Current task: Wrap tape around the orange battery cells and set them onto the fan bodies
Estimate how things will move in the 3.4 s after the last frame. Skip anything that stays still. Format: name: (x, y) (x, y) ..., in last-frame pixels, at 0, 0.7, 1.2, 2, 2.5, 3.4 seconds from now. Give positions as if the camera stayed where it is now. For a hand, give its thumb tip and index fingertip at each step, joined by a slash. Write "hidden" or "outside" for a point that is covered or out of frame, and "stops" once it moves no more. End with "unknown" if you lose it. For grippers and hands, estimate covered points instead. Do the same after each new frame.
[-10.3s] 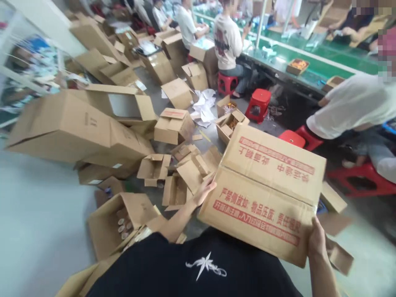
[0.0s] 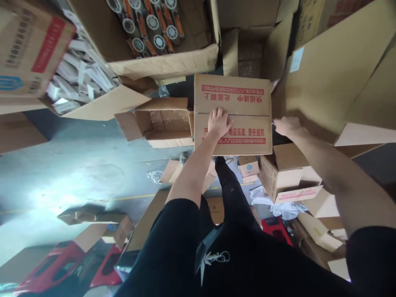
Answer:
cardboard carton with red print: (233, 114) (233, 114) (233, 114) (229, 130) (237, 144) (226, 146)
left hand: (231, 123)/(227, 114) (231, 155)/(230, 150) (233, 156)/(232, 150) (232, 138)/(228, 138) (258, 213)/(257, 210) (231, 147)/(224, 148)
right hand: (266, 118)/(268, 117) (202, 132)/(201, 132) (208, 141)/(211, 142) (264, 130)/(264, 132) (240, 124)/(235, 123) (231, 160)/(227, 160)

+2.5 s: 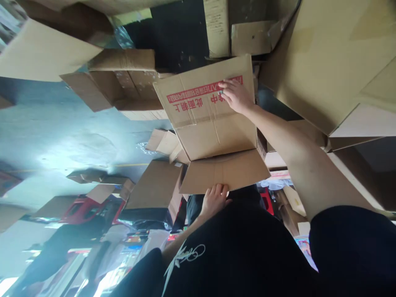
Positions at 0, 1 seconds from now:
left hand: (230, 198)/(229, 195) (211, 125)/(204, 125)
right hand: (223, 94)/(218, 93) (213, 139)/(209, 139)

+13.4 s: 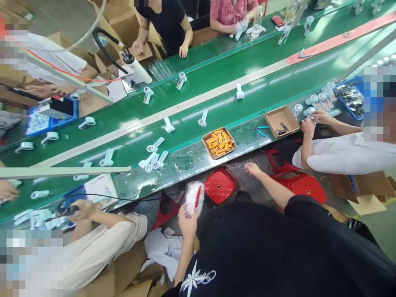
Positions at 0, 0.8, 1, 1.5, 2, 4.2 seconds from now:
white tape roll in plastic wrap: (194, 199) (187, 154) (195, 154) stops
light blue fan body: (155, 146) (155, 146) (155, 146) (164, 142) (167, 128) hidden
light blue fan body: (203, 118) (203, 118) (203, 118) (197, 115) (180, 118) hidden
light blue fan body: (239, 92) (239, 92) (239, 92) (239, 92) (239, 92) (260, 85)
left hand: (195, 209)/(189, 203) (178, 160)/(178, 162) (189, 174)/(191, 171) (167, 141)/(163, 137) (174, 133)/(173, 129) unknown
right hand: (239, 162)/(239, 163) (221, 142)/(222, 144) (222, 125)/(223, 126) (200, 123)/(196, 117) (179, 128)/(177, 119) (255, 93)/(255, 89)

